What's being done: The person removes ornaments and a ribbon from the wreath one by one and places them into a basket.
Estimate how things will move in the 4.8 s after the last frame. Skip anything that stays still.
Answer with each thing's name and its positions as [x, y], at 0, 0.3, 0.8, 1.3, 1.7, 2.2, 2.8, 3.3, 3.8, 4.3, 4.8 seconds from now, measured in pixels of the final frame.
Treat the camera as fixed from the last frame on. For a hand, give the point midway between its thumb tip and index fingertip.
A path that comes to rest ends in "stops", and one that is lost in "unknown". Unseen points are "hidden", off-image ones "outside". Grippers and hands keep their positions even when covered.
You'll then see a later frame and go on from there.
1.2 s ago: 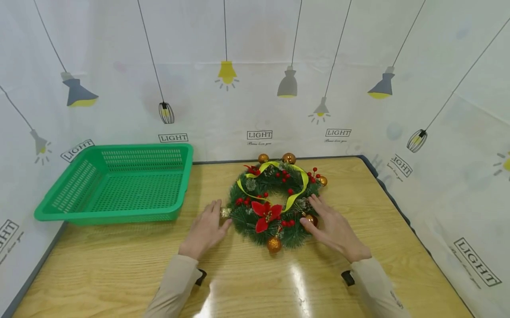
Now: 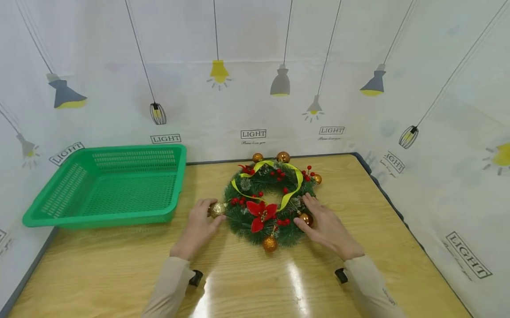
pale gold ball ornament: [218, 208] [219, 207] [217, 202] [208, 193] [192, 188] [162, 186] [119, 181] [101, 178] [95, 184] [118, 186] [118, 186]
left hand: [225, 206] [226, 205] [224, 199] [215, 190] [201, 183] [175, 180] [137, 176] [121, 173] [117, 177] [110, 178] [132, 180]

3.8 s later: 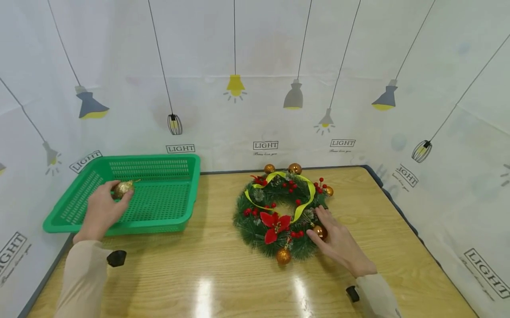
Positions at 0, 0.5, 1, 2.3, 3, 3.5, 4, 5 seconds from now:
pale gold ball ornament: [123, 190] [146, 191] stops
textured orange ball ornament: [284, 256] [284, 256] [284, 256] [284, 256] [284, 256] [284, 256] [281, 254] [270, 253]
shiny copper ball ornament: [320, 232] [320, 232] [320, 232] [320, 232] [320, 232] [320, 232] [318, 231] [309, 236]
left hand: [134, 185] [127, 185] [149, 188] [212, 195] [235, 213] [246, 227] [248, 231] [243, 228]

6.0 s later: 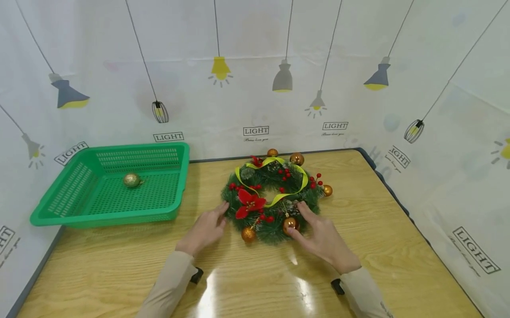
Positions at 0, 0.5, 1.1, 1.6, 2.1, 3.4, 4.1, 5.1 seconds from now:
textured orange ball ornament: [249, 234] [244, 232] [239, 230] [239, 232] [239, 230] [239, 230] [238, 228] [227, 219]
shiny copper ball ornament: [291, 225] [286, 227] [282, 229] [280, 230] [280, 229] [280, 229] [278, 227] [264, 226]
left hand: [230, 209] [229, 206] [227, 203] [229, 204] [231, 209] [241, 217] [238, 214] [230, 206]
right hand: [291, 213] [289, 217] [287, 222] [287, 221] [305, 212] [313, 193] [312, 191] [306, 200]

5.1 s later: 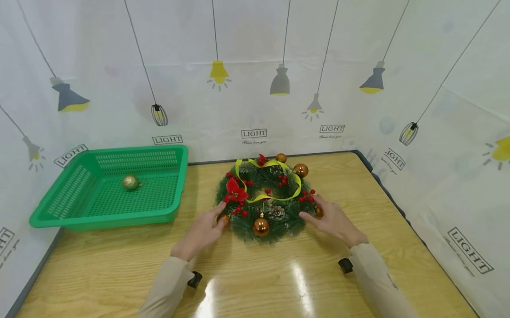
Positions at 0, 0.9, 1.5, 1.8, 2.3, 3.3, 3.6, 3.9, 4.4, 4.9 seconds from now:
textured orange ball ornament: [225, 221] [217, 215] [214, 211] [214, 210] [213, 209] [216, 210] [215, 209] [216, 207] [219, 205] [218, 197]
shiny copper ball ornament: [261, 227] [252, 226] [247, 225] stops
left hand: [228, 208] [224, 202] [222, 200] [222, 199] [222, 199] [221, 207] [222, 208] [222, 206] [225, 204] [224, 196]
right hand: [303, 202] [302, 208] [301, 211] [301, 213] [301, 216] [305, 218] stops

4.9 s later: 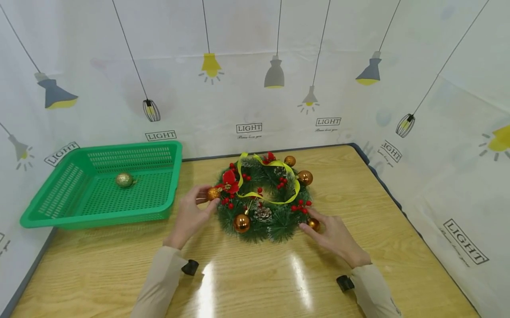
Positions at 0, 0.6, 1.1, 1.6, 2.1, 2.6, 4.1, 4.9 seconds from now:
textured orange ball ornament: [214, 193] [199, 188] [179, 178] [155, 174] [138, 178] [127, 180] [138, 186] [138, 186]
left hand: [219, 193] [205, 186] [186, 176] [166, 173] [150, 176] [138, 178] [142, 179] [183, 181]

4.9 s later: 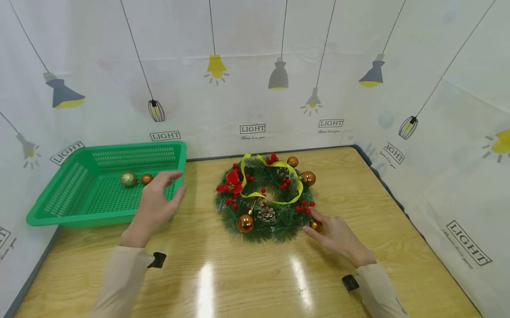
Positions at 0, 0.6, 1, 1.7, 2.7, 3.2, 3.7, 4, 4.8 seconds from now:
shiny copper ball ornament: [245, 223] [245, 223] [245, 223] [245, 223] [244, 205] [244, 200] [247, 198] [250, 195] [244, 192]
left hand: [188, 180] [231, 205] [245, 213] [250, 220] [249, 202] [250, 198] [252, 195] [255, 194] [247, 190]

